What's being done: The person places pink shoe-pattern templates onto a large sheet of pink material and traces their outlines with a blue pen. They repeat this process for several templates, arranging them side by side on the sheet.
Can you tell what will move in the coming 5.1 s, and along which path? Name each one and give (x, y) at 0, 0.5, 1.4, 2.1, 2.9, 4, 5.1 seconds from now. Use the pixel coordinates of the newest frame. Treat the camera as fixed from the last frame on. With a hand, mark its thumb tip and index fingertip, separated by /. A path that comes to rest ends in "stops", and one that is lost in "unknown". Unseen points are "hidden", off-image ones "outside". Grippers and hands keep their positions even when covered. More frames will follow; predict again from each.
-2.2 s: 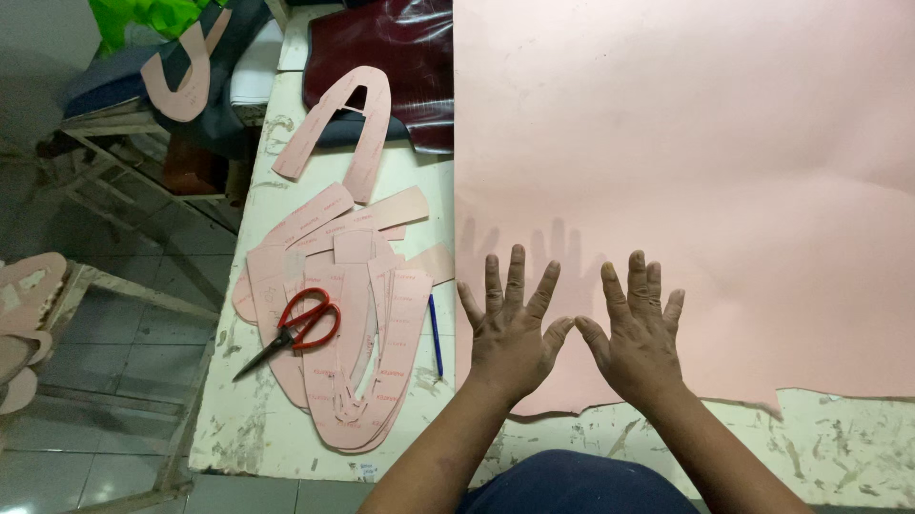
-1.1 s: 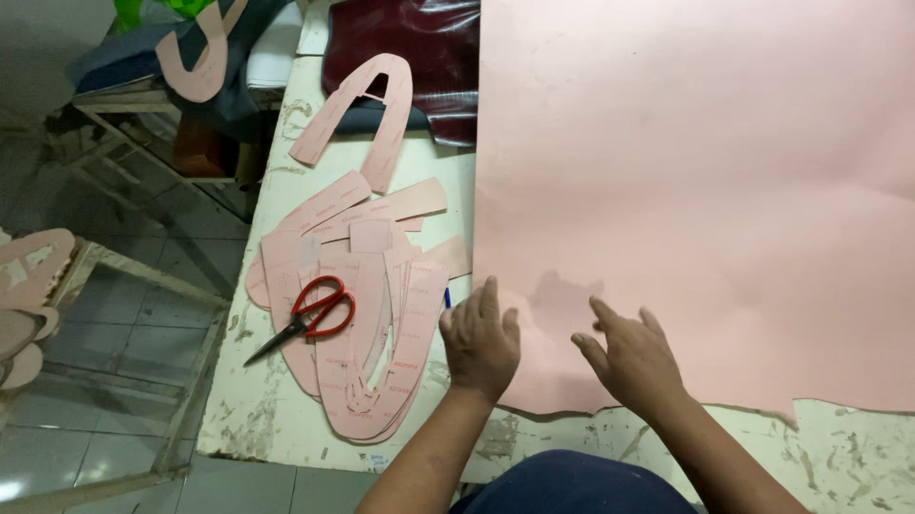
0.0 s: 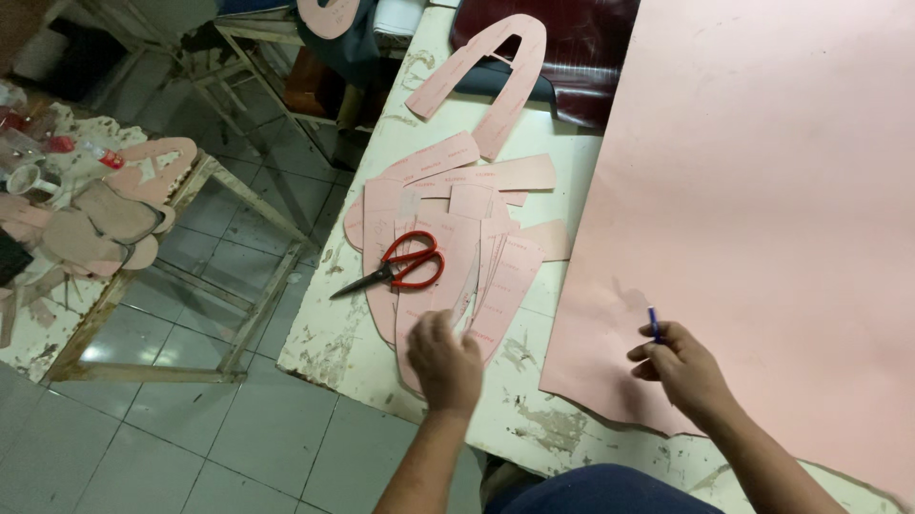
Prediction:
blue pen: (655, 327) (734, 311) (820, 335) (752, 363) (730, 406) (701, 363) (847, 369)
pink U-shaped template marked 39: (413, 314) (423, 320) (642, 309) (584, 327) (577, 345) (605, 349) (719, 358)
pink U-shaped template marked 40: (379, 233) (379, 233) (379, 233) (379, 233) (379, 233) (382, 251) (560, 344)
left hand: (467, 330)/(446, 308) (440, 342)/(400, 330) (574, 376)/(542, 334) (571, 350)/(571, 313) (533, 386)/(520, 338) (396, 259)/(350, 254) (523, 313)/(531, 315)
right hand: (650, 340)/(639, 333) (703, 315)/(730, 301) (734, 333)/(731, 321) (671, 364)/(671, 360) (665, 418)/(713, 374) (658, 377)/(719, 353) (776, 355)/(847, 359)

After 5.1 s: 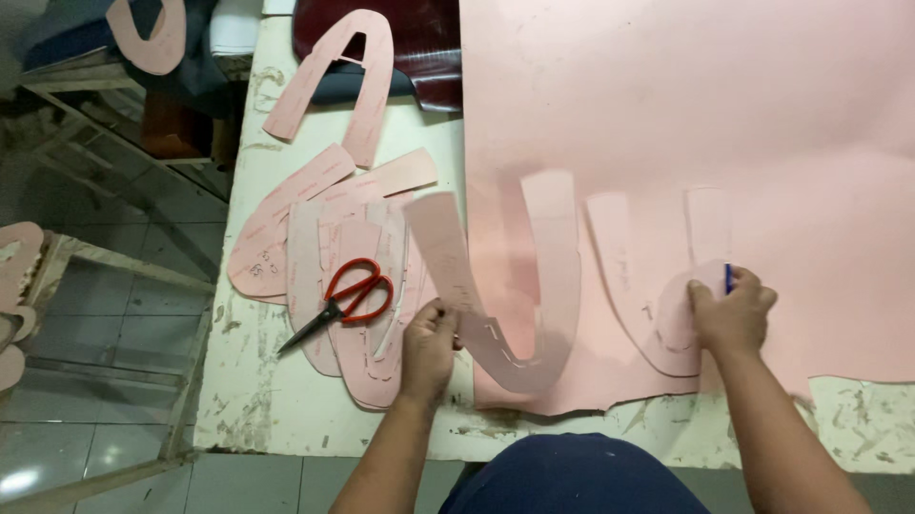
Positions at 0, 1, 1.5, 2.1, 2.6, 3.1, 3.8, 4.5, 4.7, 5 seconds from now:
blue pen: (729, 280) (615, 337) (620, 324) (727, 309) (630, 326) (618, 325) stops
pink U-shaped template marked 39: (629, 300) (688, 288) stops
pink U-shaped template marked 40: (479, 336) (580, 335) (584, 326) (709, 280) (595, 329) (585, 329) stops
left hand: (456, 306)/(465, 304) (490, 372)/(481, 318) (494, 369)/(484, 317) (548, 426)/(542, 367) (499, 363)/(486, 328) (496, 361)/(482, 316) (513, 392)/(482, 316) stops
right hand: (687, 276)/(742, 261) (588, 364)/(606, 307) (579, 335)/(596, 341) (687, 303)/(699, 309) (599, 333)/(613, 328) (587, 339)/(614, 332) (585, 339)/(612, 333) stops

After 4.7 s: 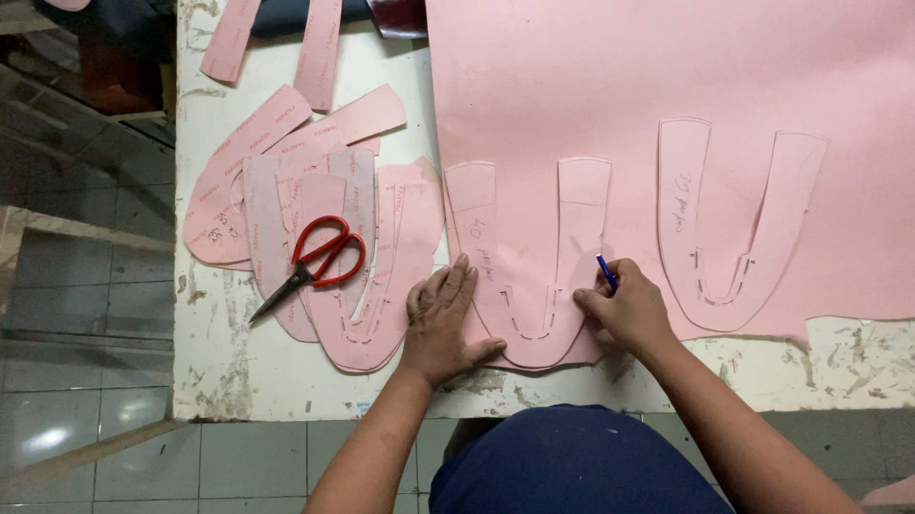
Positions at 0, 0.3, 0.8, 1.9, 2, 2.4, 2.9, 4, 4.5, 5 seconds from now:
blue pen: (606, 273) (605, 273) (602, 277) (584, 297) (587, 299) (620, 236) (520, 166) (505, 161) (537, 164) (520, 159)
pink U-shaped template marked 40: (570, 278) (570, 277) (572, 275) (567, 264) (566, 265) (565, 246) (551, 233) stops
left hand: (502, 348)/(469, 271) (503, 349)/(469, 272) (500, 349)/(466, 271) (485, 280)/(477, 230) (488, 271)/(481, 225) (496, 262)/(488, 205) (505, 265)/(496, 204) (514, 257)/(507, 197) (504, 255)/(499, 196) (506, 248)/(501, 195)
right hand: (573, 292)/(604, 281) (572, 293)/(604, 283) (570, 295)/(605, 279) (558, 331)/(603, 261) (561, 333)/(605, 261) (595, 239)/(602, 240) (500, 165)/(496, 162) (488, 168)/(487, 164) (520, 170)/(522, 168) (499, 167)/(501, 162)

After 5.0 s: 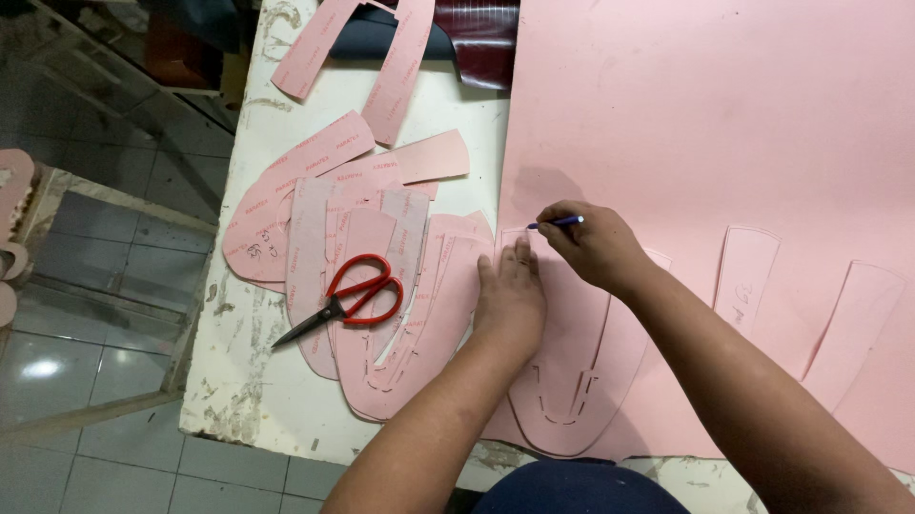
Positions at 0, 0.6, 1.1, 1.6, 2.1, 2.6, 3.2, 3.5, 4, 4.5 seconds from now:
blue pen: (558, 223) (557, 225) (587, 226) (578, 268) (580, 233) (562, 307) (568, 343) (571, 348) (572, 366) (571, 389)
left hand: (524, 301)/(528, 248) (524, 310)/(529, 250) (524, 342)/(533, 243) (528, 345)/(533, 240) (522, 340)/(527, 253) (516, 336)/(521, 282) (522, 358)/(522, 274) (523, 360)/(519, 274) (525, 373)/(515, 278) (526, 380)/(515, 293)
right hand: (536, 227)/(537, 221) (538, 230)/(539, 224) (567, 230)/(571, 224) (559, 272)/(561, 262) (558, 231)/(564, 223) (546, 309)/(547, 296) (553, 349)/(555, 338) (556, 352)/(559, 339) (557, 370)/(557, 356) (556, 395)/(557, 390)

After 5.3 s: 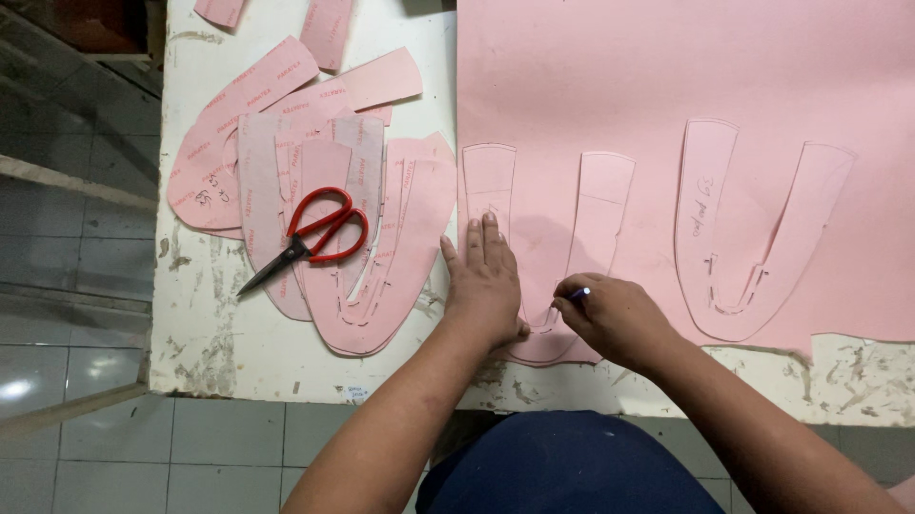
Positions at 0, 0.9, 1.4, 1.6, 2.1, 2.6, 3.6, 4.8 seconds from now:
blue pen: (575, 297) (601, 281) (573, 296) (578, 283) (581, 279) (586, 269) (605, 167) (658, 170)
left hand: (523, 332)/(497, 237) (557, 326)/(500, 255) (552, 321)/(499, 255) (554, 317)/(500, 254) (553, 317)/(499, 255) (550, 316)/(516, 261) (531, 296)/(575, 222) (520, 292)/(571, 219)
right hand: (558, 304)/(563, 300) (583, 291)/(586, 286) (559, 300)/(560, 297) (561, 288)/(566, 286) (564, 281)/(568, 280) (567, 273)/(572, 273) (585, 165)/(592, 169) (642, 167)/(649, 168)

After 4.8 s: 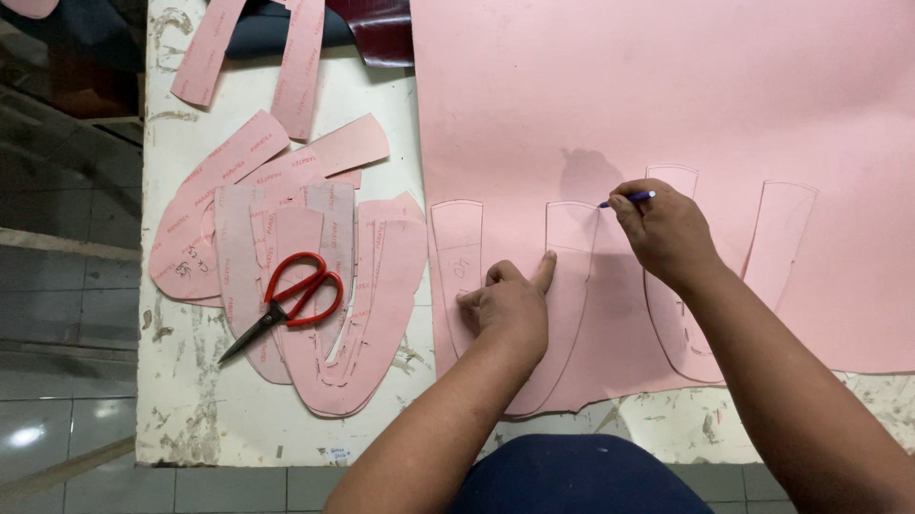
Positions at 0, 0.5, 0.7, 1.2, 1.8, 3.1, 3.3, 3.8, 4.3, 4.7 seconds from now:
blue pen: (628, 200) (627, 240) (621, 270) (615, 273) (616, 287) (581, 408) (569, 422) (533, 418) (525, 387) (530, 318)
left hand: (505, 326)/(549, 250) (502, 322)/(544, 249) (505, 322)/(546, 244) (517, 361)/(542, 243) (524, 359)/(542, 243) (534, 378)/(506, 297) (534, 380)/(507, 297) (524, 369)/(512, 293) (515, 342)/(496, 308) (534, 344)/(518, 317)
right hand: (612, 198)/(619, 198) (610, 238)/(615, 236) (607, 269)/(610, 264) (600, 272)/(604, 267) (600, 287)/(606, 282) (565, 411)/(565, 399) (552, 426)/(551, 410) (521, 427)/(518, 411) (506, 391)/(508, 379) (515, 330)/(514, 316)

